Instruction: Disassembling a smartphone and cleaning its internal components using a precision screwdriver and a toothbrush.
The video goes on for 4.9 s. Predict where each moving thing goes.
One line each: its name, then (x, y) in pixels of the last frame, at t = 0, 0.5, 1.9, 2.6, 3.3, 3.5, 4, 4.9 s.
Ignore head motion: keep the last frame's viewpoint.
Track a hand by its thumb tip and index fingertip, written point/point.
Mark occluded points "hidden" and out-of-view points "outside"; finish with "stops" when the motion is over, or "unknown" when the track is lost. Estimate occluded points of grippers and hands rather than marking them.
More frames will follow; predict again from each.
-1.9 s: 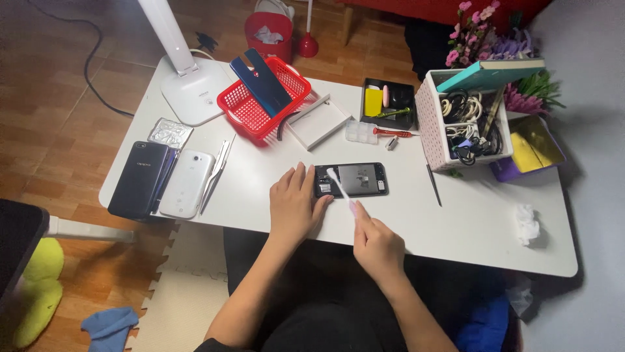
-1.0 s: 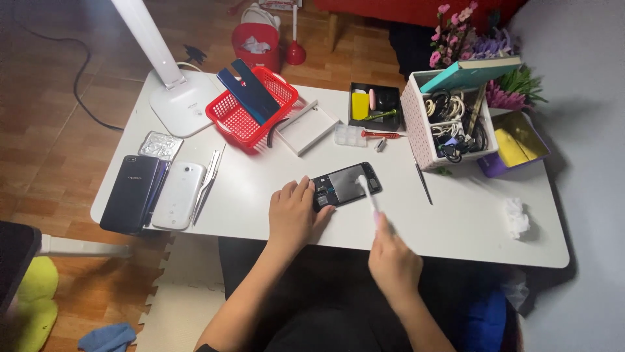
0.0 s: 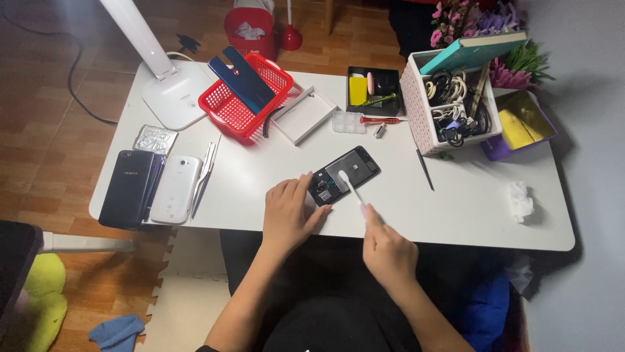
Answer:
pink and white toothbrush: (360, 201) (390, 193) (191, 103) (171, 79) (189, 107) (189, 102) (198, 104) (195, 103)
left hand: (327, 207)/(309, 174) (327, 208)/(307, 175) outside/(164, 53) (124, 15)/(152, 34) (121, 13)/(172, 59) (141, 29)/(170, 56) (159, 46)/(183, 57) (152, 37)/(208, 61)
right hand: (369, 227)/(365, 206) (398, 218)/(396, 199) (199, 118)/(193, 114) (194, 102)/(187, 108) (206, 118)/(187, 109) (207, 118)/(192, 116) (209, 118)/(193, 112) (215, 120)/(211, 129)

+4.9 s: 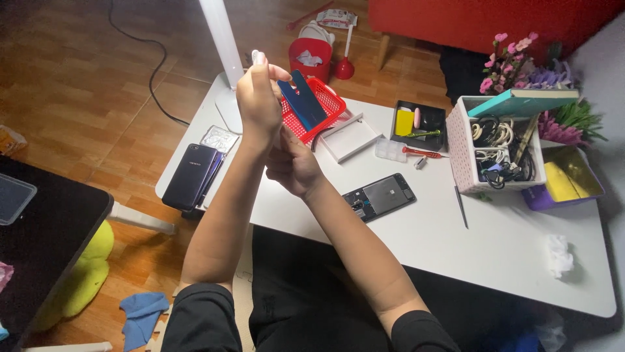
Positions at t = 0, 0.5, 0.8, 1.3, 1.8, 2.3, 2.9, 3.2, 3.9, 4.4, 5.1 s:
black smartphone with exposed internals: (379, 198) (379, 198) (380, 192) (385, 184) (383, 186) (353, 200) (360, 192) stops
pink and white toothbrush: (270, 112) (332, 179) (393, 208) (403, 211) (389, 212) (419, 212) (392, 214) (379, 211) (400, 191) (400, 191) (410, 155)
left hand: (256, 57)/(289, 80) (287, 150)/(300, 136) (355, 214)/(333, 180) (365, 217)/(347, 183) (363, 218)/(347, 186) (335, 227)/(324, 205) (334, 214)/(346, 210) (338, 217)/(345, 191) (358, 243)/(363, 229) (370, 255)/(371, 257) (352, 211)/(348, 210)
right hand: (280, 128)/(276, 136) (340, 185)/(324, 180) (402, 231)/(401, 212) (412, 235)/(408, 216) (407, 234)/(399, 216) (423, 233)/(428, 218) (403, 232)/(401, 219) (393, 227)/(385, 213) (411, 208)/(407, 194) (412, 209)/(409, 195) (398, 179)/(397, 172)

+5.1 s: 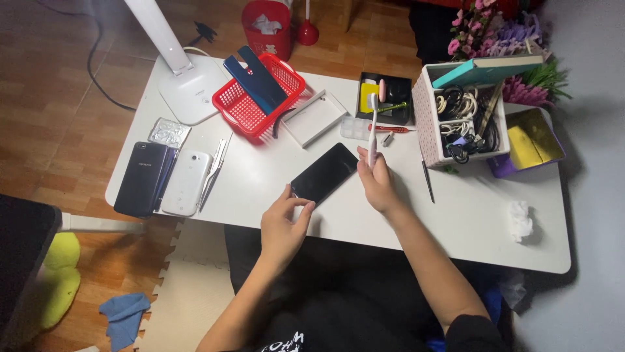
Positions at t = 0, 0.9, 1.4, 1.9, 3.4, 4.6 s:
black smartphone with exposed internals: (324, 175) (340, 196) (337, 194) (337, 194) (338, 191) (338, 189)
pink and white toothbrush: (373, 135) (413, 169) (424, 176) stops
left hand: (314, 204)/(311, 202) (293, 190)/(298, 194) (287, 194)/(287, 195) (297, 209)/(294, 206) (296, 195)/(310, 189) (305, 205)/(309, 191)
right hand: (362, 162)/(361, 154) (372, 184)/(387, 189) (385, 192)/(392, 197) (392, 192)/(390, 194) stops

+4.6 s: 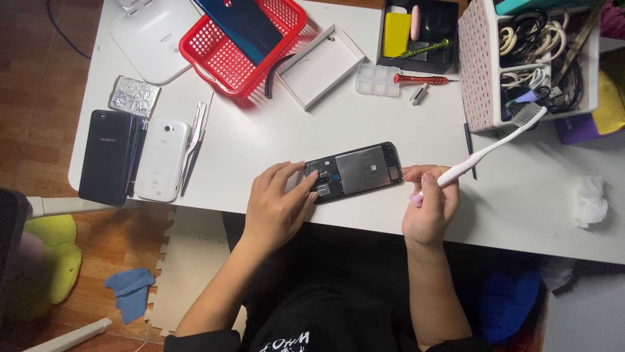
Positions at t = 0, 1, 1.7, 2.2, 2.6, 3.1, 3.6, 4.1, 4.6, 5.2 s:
black smartphone with exposed internals: (353, 172) (354, 173) (354, 173) (353, 175) (359, 172) (373, 164) (376, 161) (360, 164) stops
pink and white toothbrush: (474, 159) (475, 160) (475, 159) (477, 162) (467, 170) (456, 163) (443, 155) (427, 145) stops
red precision screwdriver: (424, 79) (424, 79) (424, 79) (424, 79) (424, 79) (401, 80) (386, 107) (356, 130) (338, 141) (339, 138)
left hand: (311, 192)/(316, 175) (314, 194)/(313, 176) (318, 195)/(316, 172) (320, 203)/(318, 175) (323, 198)/(325, 172) (333, 187)/(335, 159) (332, 182)/(329, 160) stops
right hand: (428, 176)/(423, 183) (428, 177)/(424, 182) (429, 176)/(424, 180) (444, 178)/(430, 188) (464, 188)/(477, 174) (406, 92)/(408, 78) (385, 101)/(390, 97) (350, 126)/(355, 121) (334, 132)/(315, 111) (335, 142)/(330, 122)

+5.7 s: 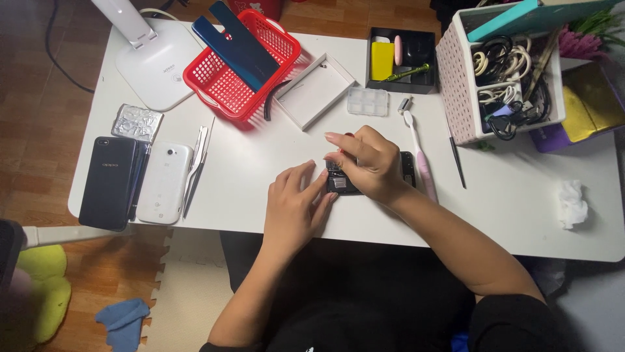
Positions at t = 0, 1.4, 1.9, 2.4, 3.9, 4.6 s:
red precision screwdriver: (341, 149) (336, 145) (334, 147) (339, 147) (340, 157) (367, 137)
right hand: (332, 152)/(329, 135) (329, 150)/(321, 132) (331, 153)/(322, 131) (335, 152)/(331, 128) (332, 161)/(330, 138) (368, 132)/(376, 98)

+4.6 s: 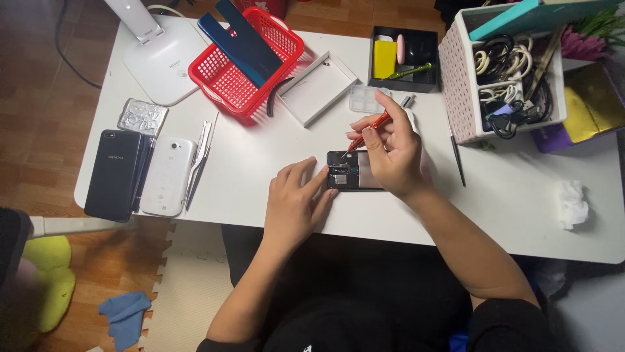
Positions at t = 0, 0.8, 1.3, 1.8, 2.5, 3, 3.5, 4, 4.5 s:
black smartphone with exposed internals: (362, 170) (398, 191) (405, 198) (405, 198) (405, 198) (405, 198) (395, 185) (399, 175) (400, 168)
red precision screwdriver: (367, 133) (418, 98) (403, 127) (411, 125) stops
blue phone back cover: (241, 42) (241, 42) (241, 42) (243, 46) (278, 101) (376, 173) (372, 172) (374, 171) (380, 170)
left hand: (330, 190)/(327, 168) (342, 198)/(339, 169) (277, 144)/(258, 114) (219, 36)/(202, 22) (242, 133)/(236, 103) (344, 192)/(340, 172) (341, 193)/(340, 175) (346, 190)/(349, 170) (355, 189)/(355, 159)
right hand: (368, 128)/(377, 94) (416, 106)/(425, 81) (417, 134)/(409, 123) (408, 123)/(412, 95) (402, 140)/(414, 99) (393, 203)/(394, 163) (389, 195)/(387, 157) (390, 195)/(391, 157) (399, 195)/(401, 157)

